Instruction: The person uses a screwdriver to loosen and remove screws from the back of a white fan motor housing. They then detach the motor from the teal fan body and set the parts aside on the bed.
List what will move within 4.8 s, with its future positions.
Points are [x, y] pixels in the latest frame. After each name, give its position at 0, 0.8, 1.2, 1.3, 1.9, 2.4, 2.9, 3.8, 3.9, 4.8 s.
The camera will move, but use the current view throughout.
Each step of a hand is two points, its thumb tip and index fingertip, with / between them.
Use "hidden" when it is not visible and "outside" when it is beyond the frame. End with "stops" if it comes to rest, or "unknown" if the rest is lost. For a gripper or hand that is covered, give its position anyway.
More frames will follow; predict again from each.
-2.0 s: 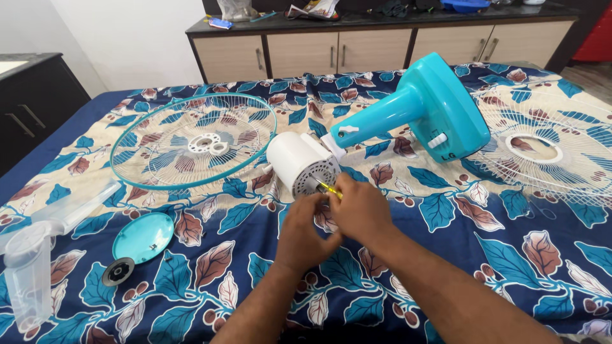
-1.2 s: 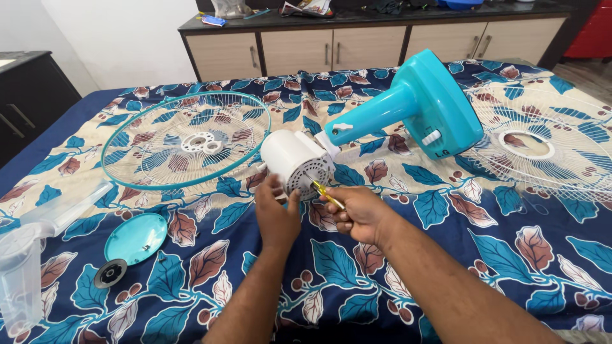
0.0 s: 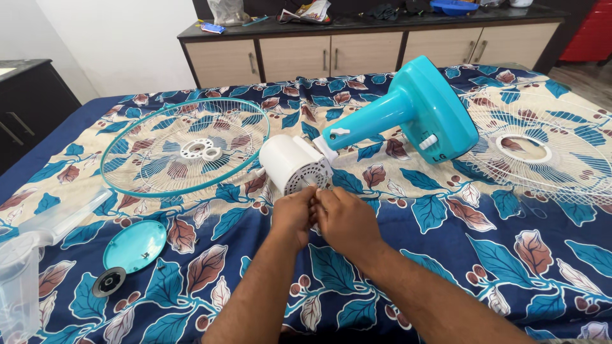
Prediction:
left hand: [313, 184]/[316, 194] [291, 194]/[278, 191] [291, 194]/[280, 192] [291, 193]/[279, 191] [314, 185]/[318, 198] [292, 188]/[283, 194] [287, 197]/[278, 192] [306, 186]/[299, 198] [296, 186]/[283, 188] [288, 195]/[278, 187]
right hand: [318, 209]/[320, 197] [332, 197]/[321, 205] [330, 195]/[326, 192] [326, 193]/[324, 186] [320, 205]/[323, 190] [328, 199]/[327, 207] [325, 197]/[330, 196] [328, 197]/[316, 211] [327, 193]/[316, 207] [322, 205]/[324, 204]

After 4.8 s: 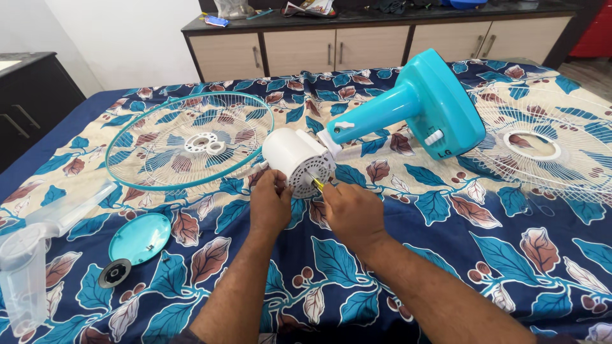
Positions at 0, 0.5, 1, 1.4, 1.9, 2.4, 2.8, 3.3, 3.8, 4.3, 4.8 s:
yellow-handled screwdriver: [320, 185] [317, 186] [324, 193] [324, 198] [324, 194] [328, 193] [329, 185] [322, 182] [319, 181] [323, 185] [316, 180]
teal fan body with white motor housing: [380, 111] [380, 111] [380, 111] [380, 111] [380, 111] [380, 111] [379, 112] [372, 107] stops
left hand: [292, 189]/[283, 181] [304, 188]/[306, 198] [314, 178]/[320, 188] [311, 180]/[320, 183] [317, 178]/[325, 183] [297, 178]/[287, 177] [293, 187]/[285, 181] stops
right hand: [327, 199]/[329, 198] [325, 203]/[319, 194] [331, 189]/[327, 202] [333, 194]/[325, 200] [329, 204]/[329, 200] [338, 187]/[331, 196] [336, 182]/[333, 190] [327, 192]/[330, 186] [323, 181]/[331, 184] [329, 177]/[338, 189] [326, 189]/[324, 186]

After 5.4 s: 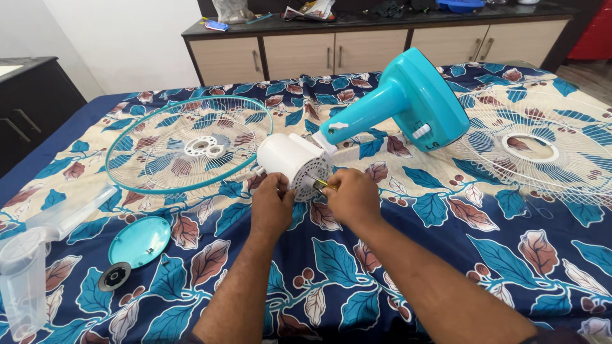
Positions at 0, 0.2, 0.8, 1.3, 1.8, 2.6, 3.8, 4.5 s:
yellow-handled screwdriver: [324, 183] [318, 184] [334, 187] [340, 193] [333, 191] [334, 189] [327, 181] [331, 188]
right hand: [324, 190]/[329, 187] [328, 191]/[323, 188] [341, 188]/[338, 183] [354, 202]/[342, 192] [344, 200]/[338, 190] [342, 196]/[340, 189] [326, 184]/[339, 185] [322, 195]/[334, 194]

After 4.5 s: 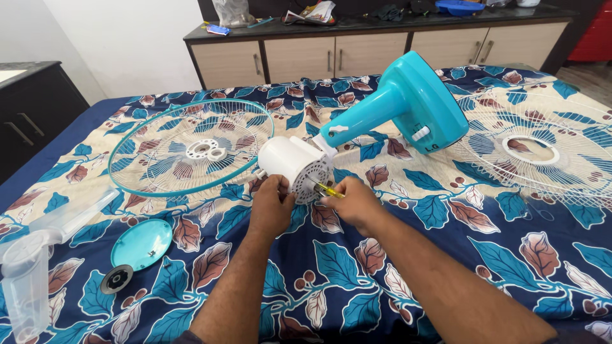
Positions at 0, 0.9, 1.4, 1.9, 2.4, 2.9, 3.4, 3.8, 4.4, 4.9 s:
right hand: [322, 198]/[334, 197] [323, 193]/[335, 193] [326, 181]/[329, 201] [323, 183]/[335, 193] [324, 190]/[334, 185] [328, 180]/[331, 201] [324, 192]/[336, 200] [325, 195]/[336, 185] [328, 194]/[336, 185] [322, 187]/[338, 195]

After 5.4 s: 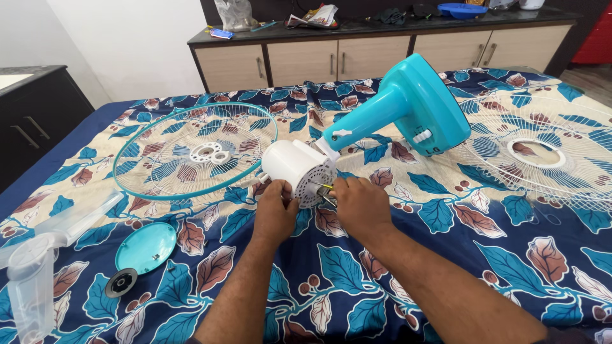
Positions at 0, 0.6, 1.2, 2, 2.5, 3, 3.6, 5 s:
yellow-handled screwdriver: [329, 187] [330, 181] [327, 176] hidden hidden hidden hidden [327, 168]
right hand: [330, 192]/[340, 193] [332, 185]/[337, 182] [332, 179]/[335, 172] [327, 174]/[328, 172] [330, 161]/[329, 161] [330, 170]/[330, 168] [323, 159]/[324, 162] [338, 165]/[330, 160]

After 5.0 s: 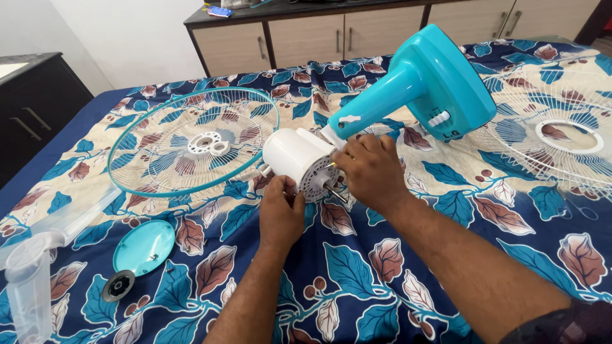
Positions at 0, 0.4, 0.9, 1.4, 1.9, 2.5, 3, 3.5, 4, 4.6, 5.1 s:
yellow-handled screwdriver: [332, 165] hidden hidden hidden hidden [347, 179] [340, 187] [343, 195] [337, 196] [331, 193] [327, 190]
left hand: [303, 193]/[291, 186] [315, 186]/[320, 183] [312, 182]/[319, 176] [311, 187]/[318, 184] [309, 193]/[294, 184] [308, 192]/[294, 188] [306, 192]/[293, 190] [304, 193]/[291, 190] [298, 192]/[287, 191] [297, 194]/[282, 189] [327, 198]/[321, 197]
right hand: [345, 162]/[335, 156] [338, 163]/[332, 158] [330, 156]/[331, 157] [328, 154]/[330, 154] [332, 153]/[333, 155] [347, 187]/[353, 176] [348, 194]/[347, 179] [346, 204]/[347, 189] [339, 206]/[342, 190] [337, 205]/[338, 189] [336, 195]/[344, 192]

